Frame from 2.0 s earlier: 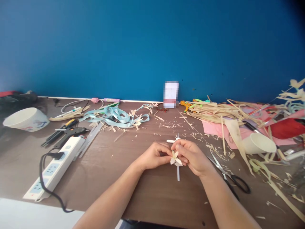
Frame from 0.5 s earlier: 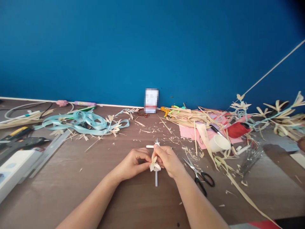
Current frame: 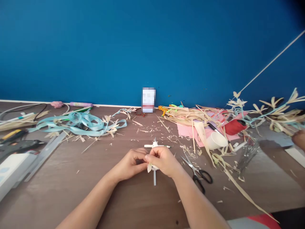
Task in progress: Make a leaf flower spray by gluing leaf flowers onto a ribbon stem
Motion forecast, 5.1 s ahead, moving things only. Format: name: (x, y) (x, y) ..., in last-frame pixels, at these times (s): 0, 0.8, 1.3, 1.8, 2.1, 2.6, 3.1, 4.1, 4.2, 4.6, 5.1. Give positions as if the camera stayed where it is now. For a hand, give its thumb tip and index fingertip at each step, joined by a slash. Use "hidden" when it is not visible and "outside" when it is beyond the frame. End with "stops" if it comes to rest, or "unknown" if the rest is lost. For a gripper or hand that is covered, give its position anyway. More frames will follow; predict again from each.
small pale leaf flower: (152, 166) (132, 137) (131, 135) (130, 134) (131, 135) (130, 135) (130, 135) (133, 136) (133, 136) (138, 140) (142, 144)
broad dried leaf strip: (203, 135) (203, 135) (203, 135) (203, 135) (203, 135) (209, 123) (213, 116) (213, 122) stops
left hand: (153, 164)/(150, 171) (136, 141)/(136, 143) (135, 138)/(135, 139) (134, 138)/(134, 138) (135, 139)/(134, 139) (134, 139)/(133, 138) (134, 138)/(132, 139) (137, 139)/(136, 139) (137, 139)/(136, 139) (140, 142)/(141, 142) (144, 145)/(146, 146)
right hand: (145, 157)/(152, 163) (168, 139)/(162, 138) (180, 120)/(178, 119) unknown

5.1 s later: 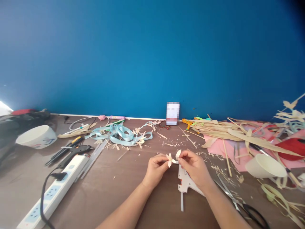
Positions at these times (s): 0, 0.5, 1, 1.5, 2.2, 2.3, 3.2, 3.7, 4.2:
small pale leaf flower: (170, 160) (172, 162) (173, 162) (172, 162) (169, 159) (165, 154) (161, 153) stops
large black-handled scissors: (237, 204) (237, 204) (237, 204) (237, 204) (237, 204) (232, 201) (201, 188) (186, 181) (185, 181)
small pale leaf petal piece: (178, 154) (176, 159) (176, 158) (177, 157) (174, 162) (170, 159) stops
left hand: (173, 161)/(174, 162) (173, 164)/(176, 164) (174, 164)/(175, 164) (173, 164)/(173, 165) (173, 163)/(172, 164) (169, 158)/(169, 161) (165, 156)/(166, 157) stops
right hand: (178, 159)/(179, 160) (176, 163)/(175, 165) (176, 164)/(174, 165) (177, 162)/(177, 165) (177, 164)/(176, 167) (191, 163)/(188, 162) unknown

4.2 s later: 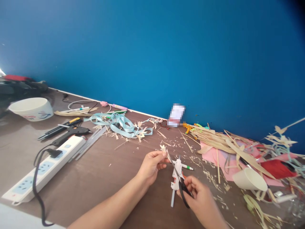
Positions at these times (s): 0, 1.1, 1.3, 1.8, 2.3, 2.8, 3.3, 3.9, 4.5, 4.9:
small pale leaf flower: (163, 149) (162, 149) (162, 149) (163, 149) (162, 149) (162, 149) (163, 150) (163, 150) (167, 155) (169, 158)
large black-handled scissors: (180, 179) (179, 178) (179, 177) (179, 178) (179, 177) (180, 177) (180, 176) (180, 177) (185, 165) (186, 163)
small pale leaf petal piece: (169, 156) (168, 156) (168, 156) (168, 156) (169, 156) (168, 156) (168, 157) (169, 157) (173, 161) (175, 165)
left hand: (167, 154)/(166, 156) (167, 154)/(166, 155) (167, 153)/(167, 155) (167, 153)/(166, 155) (167, 153)/(166, 155) (167, 153)/(166, 154) (167, 154)/(167, 156) (167, 154)/(167, 155) (172, 163)/(171, 163) (173, 165)/(173, 164)
right hand: (179, 190)/(184, 191) (178, 188)/(182, 188) (179, 188)/(183, 188) (179, 188)/(184, 189) (179, 187)/(184, 189) (180, 186)/(184, 188) (180, 186)/(184, 188) (182, 185)/(185, 188) (180, 168)/(178, 168) (180, 166)/(181, 167)

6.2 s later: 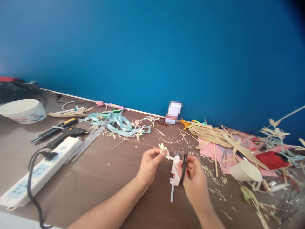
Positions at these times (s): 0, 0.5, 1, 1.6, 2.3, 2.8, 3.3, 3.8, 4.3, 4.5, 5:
large black-handled scissors: (185, 162) (178, 178) (178, 176) (180, 176) (182, 177) (185, 177) (185, 177) (185, 177) (208, 178) stops
small pale leaf petal piece: (168, 153) (167, 152) (167, 153) (167, 154) (168, 156) (169, 158) (170, 159) (170, 159) (169, 156) stops
left hand: (166, 153)/(166, 155) (165, 152)/(165, 153) (165, 152)/(166, 154) (165, 152)/(165, 154) (167, 154)/(166, 157) (168, 155)/(167, 159) (170, 157)/(168, 161) (169, 157)/(168, 161) (168, 154)/(167, 158) stops
right hand: (174, 167)/(181, 163) (174, 186)/(181, 189) (175, 186)/(181, 188) (179, 186)/(184, 186) (183, 186)/(187, 187) (186, 186)/(190, 187) (187, 186)/(190, 187) (187, 187)/(191, 188) (211, 185)/(214, 189) (213, 185)/(218, 190) (218, 186)/(222, 185)

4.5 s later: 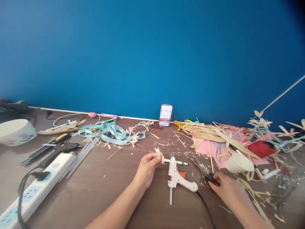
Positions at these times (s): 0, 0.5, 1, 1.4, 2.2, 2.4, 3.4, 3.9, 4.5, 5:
small pale leaf flower: (158, 152) (157, 151) (160, 155) (160, 155) (157, 151) (153, 147) (160, 143) stops
small pale leaf petal piece: (163, 158) (161, 157) (165, 161) (165, 161) (167, 149) (179, 145) hidden hidden hidden hidden
light blue ribbon: (110, 132) (110, 132) (110, 132) (110, 132) (110, 132) (110, 132) (110, 132) (106, 117) (98, 86) (98, 86)
left hand: (161, 157)/(160, 161) (161, 156)/(159, 160) (164, 160)/(162, 162) (163, 160)/(163, 162) (160, 155)/(160, 157) (153, 150)/(154, 151) (135, 138)/(137, 137) unknown
right hand: (210, 181)/(214, 185) (214, 181)/(218, 180) (169, 164)/(164, 170) (164, 162)/(162, 167) (169, 154)/(169, 155) (182, 150)/(180, 148) (210, 185)/(208, 182) (150, 158)/(148, 162) (110, 123)/(115, 116) (129, 100)/(125, 102)

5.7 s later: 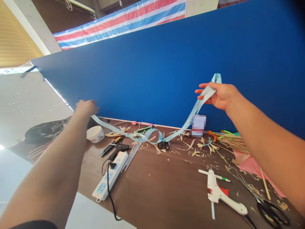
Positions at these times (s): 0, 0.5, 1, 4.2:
light blue ribbon: (179, 132) (164, 112) (132, 123) (189, 155)
small black-handled scissors: (163, 144) (161, 146) (141, 150) (197, 167)
left hand: (107, 105)/(101, 101) (175, 88)/(173, 88) (108, 73)/(112, 77) (193, 166)/(192, 170)
right hand: (209, 83)/(198, 86) (165, 59)/(160, 64) (159, 141)/(160, 140) (214, 202)/(208, 183)

